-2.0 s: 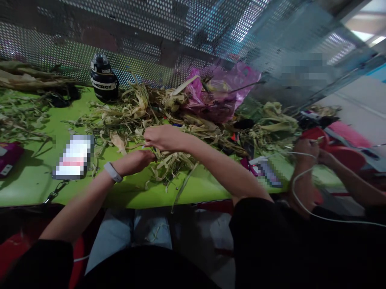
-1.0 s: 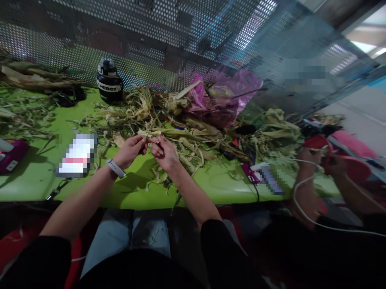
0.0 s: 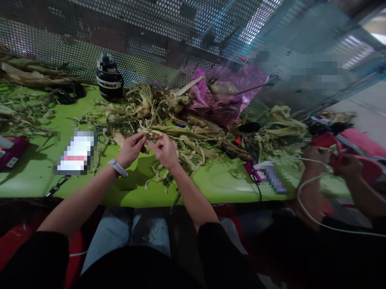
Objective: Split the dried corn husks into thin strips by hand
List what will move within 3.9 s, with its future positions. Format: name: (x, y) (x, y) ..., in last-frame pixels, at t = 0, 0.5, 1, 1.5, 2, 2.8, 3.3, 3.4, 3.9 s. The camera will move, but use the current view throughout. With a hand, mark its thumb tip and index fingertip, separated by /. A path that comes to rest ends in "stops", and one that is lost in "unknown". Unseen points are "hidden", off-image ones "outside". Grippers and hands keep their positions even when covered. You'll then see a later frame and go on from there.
small dried corn husk strip: (150, 138) (147, 140) (149, 143) (154, 142) (157, 143) (155, 150) (155, 150) (154, 150) (156, 154)
left hand: (151, 138)/(148, 142) (147, 142)/(145, 148) (153, 141)/(148, 144) (152, 145)/(149, 131) (157, 149)/(158, 143) (155, 159)/(155, 157) (155, 157)/(155, 158) stops
right hand: (148, 142)/(154, 140) (146, 142)/(152, 151) (150, 142)/(154, 150) (154, 137)/(161, 145) (156, 138)/(163, 145) (152, 149)/(161, 153) (154, 148)/(160, 150) (155, 145)/(160, 149) (160, 147)/(161, 147)

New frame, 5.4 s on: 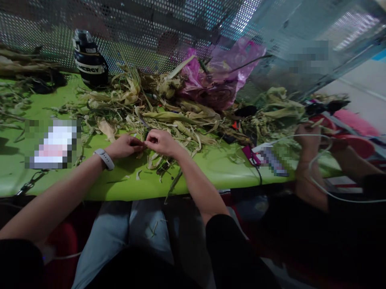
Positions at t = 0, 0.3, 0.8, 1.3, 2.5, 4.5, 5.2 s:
left hand: (144, 149)/(144, 151) (146, 150)/(142, 155) (148, 147)/(143, 152) (146, 146)/(145, 151) (146, 148)/(146, 148) (136, 148)/(140, 148) (138, 146)/(140, 145)
right hand: (145, 143)/(148, 145) (143, 142)/(146, 144) (149, 146)/(145, 144) (152, 147)/(151, 148) (151, 154)/(148, 155) (147, 148)/(142, 144) (146, 145)/(141, 143)

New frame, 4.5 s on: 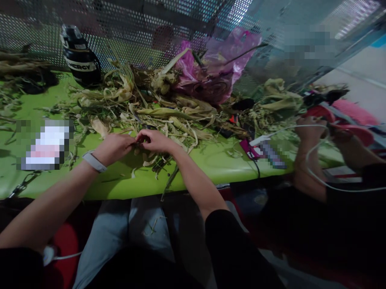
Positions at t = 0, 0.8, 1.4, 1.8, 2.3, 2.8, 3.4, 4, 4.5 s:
left hand: (131, 146)/(135, 147) (132, 144)/(135, 144) (133, 143)/(133, 146) (132, 143)/(132, 145) (131, 145)/(132, 147) (136, 149)/(137, 145) (139, 143)/(135, 147) (134, 135)/(133, 138) (133, 141)/(135, 139)
right hand: (142, 146)/(137, 142) (141, 143)/(136, 142) (141, 143)/(137, 142) (144, 143)/(140, 143) (148, 146)/(147, 147) (148, 145)/(144, 146) (145, 146)/(142, 146) (141, 149)/(139, 143) (137, 150)/(136, 148)

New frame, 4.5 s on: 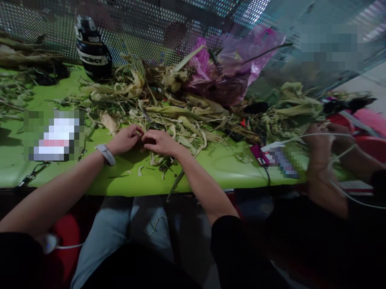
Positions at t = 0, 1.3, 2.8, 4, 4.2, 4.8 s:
small dried corn husk strip: (142, 141) (146, 143) (147, 142) (147, 140) (150, 140) (150, 140)
left hand: (140, 137)/(143, 136) (146, 142)/(143, 143) (148, 140)/(143, 140) (146, 139)/(142, 143) (149, 142)/(146, 147) (149, 141)/(144, 147)
right hand: (145, 147)/(144, 145) (150, 145)/(148, 139) (150, 145)/(147, 139) (153, 140)/(153, 141) (152, 139)/(154, 140) (155, 145)/(152, 138)

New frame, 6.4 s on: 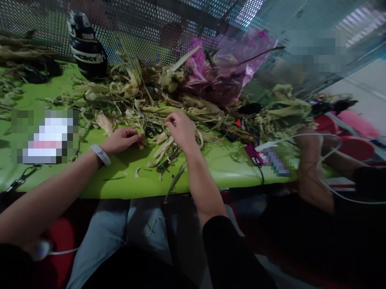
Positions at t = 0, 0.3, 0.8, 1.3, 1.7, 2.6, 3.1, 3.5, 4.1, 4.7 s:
left hand: (146, 137)/(138, 146) (145, 134)/(140, 143) (142, 129)/(139, 138) (144, 133)/(140, 144) (145, 143)/(138, 149) (147, 149)/(145, 150) (147, 143)/(143, 145) (145, 145)/(144, 145) (141, 147)/(142, 147) (142, 143)/(145, 145)
right hand: (166, 123)/(164, 123) (150, 144)/(152, 142) (147, 147)/(150, 145) (149, 139)/(150, 141) (148, 141)/(149, 143) (150, 144)/(143, 140) (148, 144)/(149, 144) (147, 150)/(147, 151) (149, 148)/(143, 141) (148, 142)/(142, 141)

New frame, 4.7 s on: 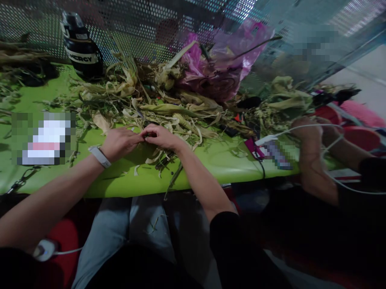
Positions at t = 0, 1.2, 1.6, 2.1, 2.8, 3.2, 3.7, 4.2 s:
left hand: (140, 142)/(143, 144) (140, 141)/(143, 138) (136, 137)/(138, 136) (139, 148)/(136, 139) (135, 140)/(136, 141) (134, 142)/(136, 144) (145, 142)/(144, 148) (142, 136)/(142, 143)
right hand: (146, 140)/(140, 139) (151, 140)/(150, 141) (155, 135)/(157, 136) (152, 136)/(153, 137) (149, 129)/(154, 130) (147, 127)/(152, 130) (145, 129)/(149, 132) (144, 129)/(149, 131)

